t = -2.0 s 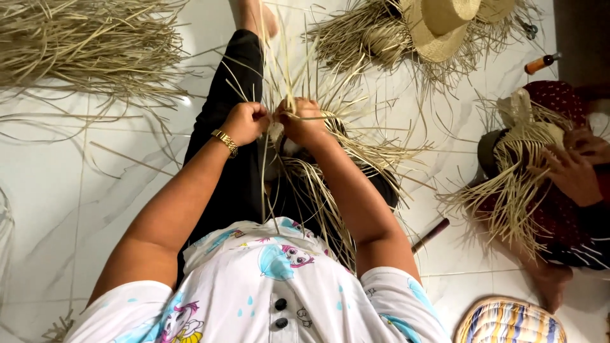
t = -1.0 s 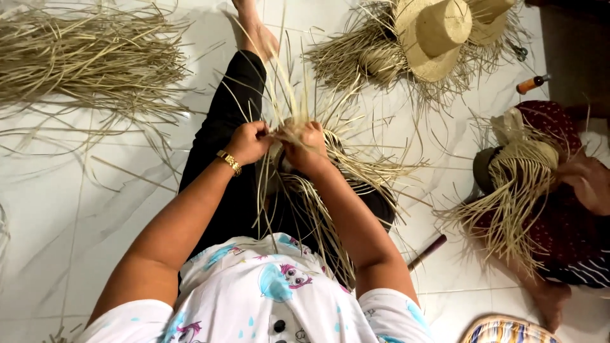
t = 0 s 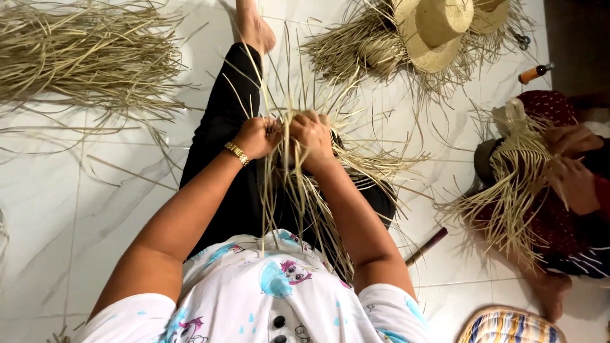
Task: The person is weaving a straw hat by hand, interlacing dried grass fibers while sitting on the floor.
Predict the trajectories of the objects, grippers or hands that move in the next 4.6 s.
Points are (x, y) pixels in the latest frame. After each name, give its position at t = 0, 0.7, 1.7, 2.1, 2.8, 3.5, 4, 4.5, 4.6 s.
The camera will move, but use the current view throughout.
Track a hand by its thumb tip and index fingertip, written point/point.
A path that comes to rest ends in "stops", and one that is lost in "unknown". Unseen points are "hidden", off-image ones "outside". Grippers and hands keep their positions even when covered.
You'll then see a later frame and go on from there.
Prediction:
partly woven straw hat: (301, 148) (307, 148) (309, 144) (307, 145) (308, 136) (310, 132) (312, 123) stops
single straw strand: hidden hidden hidden hidden hidden hidden hidden (325, 119) (345, 100)
left hand: (281, 135)/(271, 137) (279, 130)/(278, 131) (287, 127)/(278, 131) (288, 126)/(281, 129) (284, 94)/(267, 116) (263, 110)/(249, 97) (185, 83)/(196, 92) (198, 93)/(207, 101) (202, 91)/(210, 98)
right hand: (283, 136)/(287, 135) (287, 131)/(292, 135) (292, 127)/(299, 122) (294, 123)/(295, 126) (259, 191)/(260, 189) (356, 166)/(361, 158) (426, 86)/(425, 76) (334, 104)/(336, 103) (363, 91)/(363, 87)

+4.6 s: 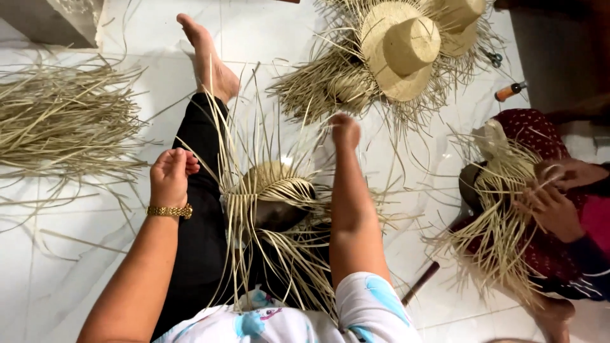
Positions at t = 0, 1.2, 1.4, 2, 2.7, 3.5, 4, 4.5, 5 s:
single straw strand: (322, 135) (173, 203) (194, 134) (271, 190) (283, 188) (246, 202) (288, 184) (236, 152) (246, 153)
left hand: (179, 150)/(188, 155) (168, 235)/(158, 271) (77, 304)/(108, 268) (199, 31)/(202, 37) (252, 187)/(267, 175) (175, 159)/(182, 152) (211, 220)/(177, 232) (167, 183)/(165, 195) (229, 151)/(229, 153)
right hand: (338, 125)/(338, 121) (192, 186)/(176, 184) (259, 73)/(255, 73) (513, 140)/(512, 138) (303, 191)/(300, 203) (299, 234)/(299, 237) (398, 145)/(391, 148) (473, 105)/(482, 88) (255, 158)/(263, 159)

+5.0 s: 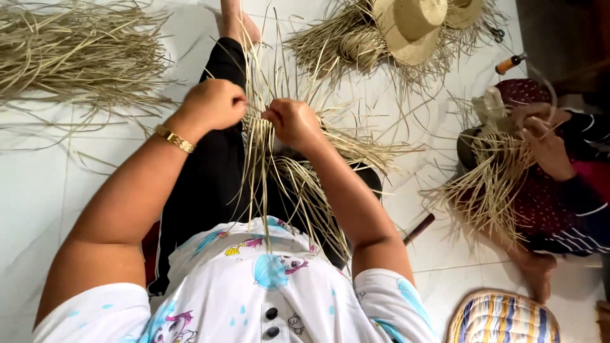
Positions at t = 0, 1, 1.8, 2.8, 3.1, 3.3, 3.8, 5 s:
left hand: (239, 105)/(238, 108) (246, 124)/(246, 121) (252, 125)/(252, 126) (253, 124)/(249, 125) (253, 126)/(248, 125) (252, 125)/(250, 126) (250, 125)/(243, 121) (257, 122)/(257, 124)
right hand: (265, 115)/(272, 117) (262, 124)/(268, 126) (284, 145)/(264, 122) (255, 156)/(256, 117) (273, 130)/(278, 126) (260, 133)/(266, 129) (254, 130)/(259, 132) (270, 105)/(265, 119)

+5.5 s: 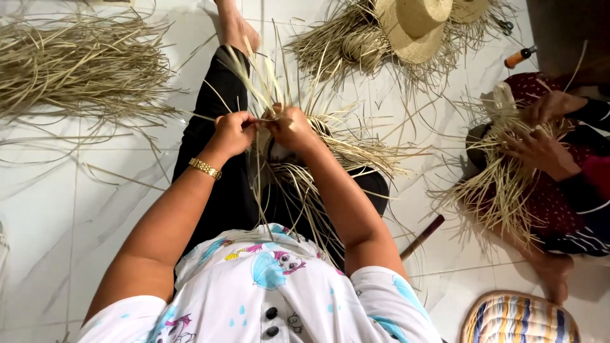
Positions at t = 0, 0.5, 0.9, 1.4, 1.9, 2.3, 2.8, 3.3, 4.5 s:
left hand: (256, 127)/(256, 125) (262, 127)/(258, 126) (264, 126)/(256, 129) (270, 123)/(255, 132) (267, 124)/(258, 130) (271, 123)/(261, 130) (276, 125)/(265, 129) (273, 123)/(266, 127) (277, 122)/(269, 126)
right hand: (264, 126)/(269, 122) (267, 127)/(267, 118) (267, 130)/(270, 126) (273, 130)/(272, 126) (272, 130)/(270, 128) (277, 125)/(277, 121) (273, 125)/(279, 118) (281, 121)/(280, 120) (286, 133)/(289, 133)

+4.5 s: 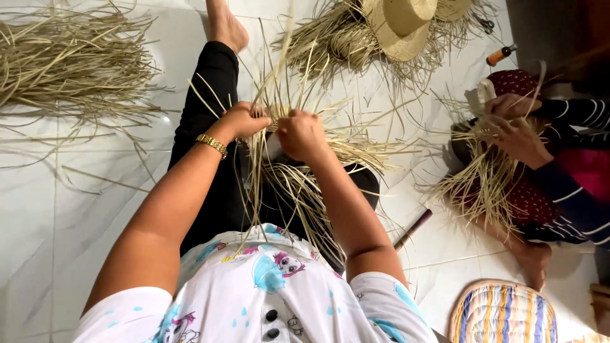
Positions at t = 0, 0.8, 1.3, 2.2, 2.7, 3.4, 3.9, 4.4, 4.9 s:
partly woven straw hat: (288, 130) (288, 128) (289, 127) (280, 137) stops
single straw strand: hidden hidden hidden (225, 121) (248, 121) hidden hidden hidden hidden
left hand: (270, 122)/(263, 126) (270, 122)/(253, 115) (271, 124)/(256, 113) (195, 115)/(190, 119) (238, 121)/(237, 122) (239, 120)/(238, 123) (239, 122)/(237, 125) stops
right hand: (280, 133)/(283, 134) (309, 217)/(312, 220) (312, 236)/(311, 240) (255, 126)/(254, 124) (256, 122)/(262, 123) (256, 137)/(263, 118) (254, 118)/(255, 117) (240, 117)/(247, 117) (246, 118)/(251, 118)

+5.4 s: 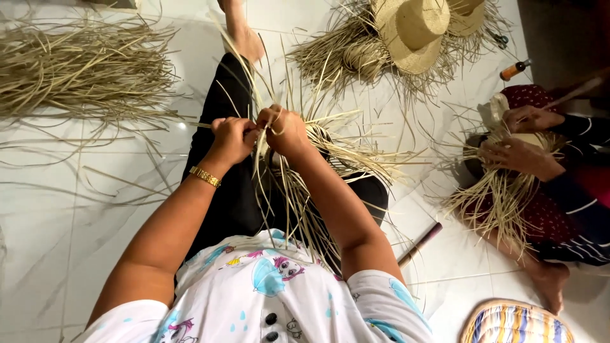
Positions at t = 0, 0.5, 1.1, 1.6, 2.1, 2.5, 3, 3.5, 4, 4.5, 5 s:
partly woven straw hat: (291, 147) (291, 144) (290, 145) (292, 145) (293, 144) (296, 137) (297, 137) (295, 135) (298, 134) (305, 136) (305, 136)
left hand: (259, 133)/(256, 133) (260, 126)/(254, 127) (262, 129)/(256, 130) (266, 130)/(262, 130) (271, 128)/(262, 132) (269, 130)/(257, 129) (270, 128)/(255, 122) (268, 126)/(254, 125) (255, 143)/(237, 151) (270, 239)/(264, 236) (280, 242)/(272, 239)
right hand: (263, 128)/(263, 125) (264, 129)/(269, 127) (269, 127)/(273, 126) (271, 129)/(273, 128) (280, 125)/(283, 125) (278, 163)/(279, 164) (289, 244)/(289, 248) (331, 228)/(320, 229) (478, 208)/(479, 205) (401, 220)/(404, 216) (412, 204)/(408, 202)

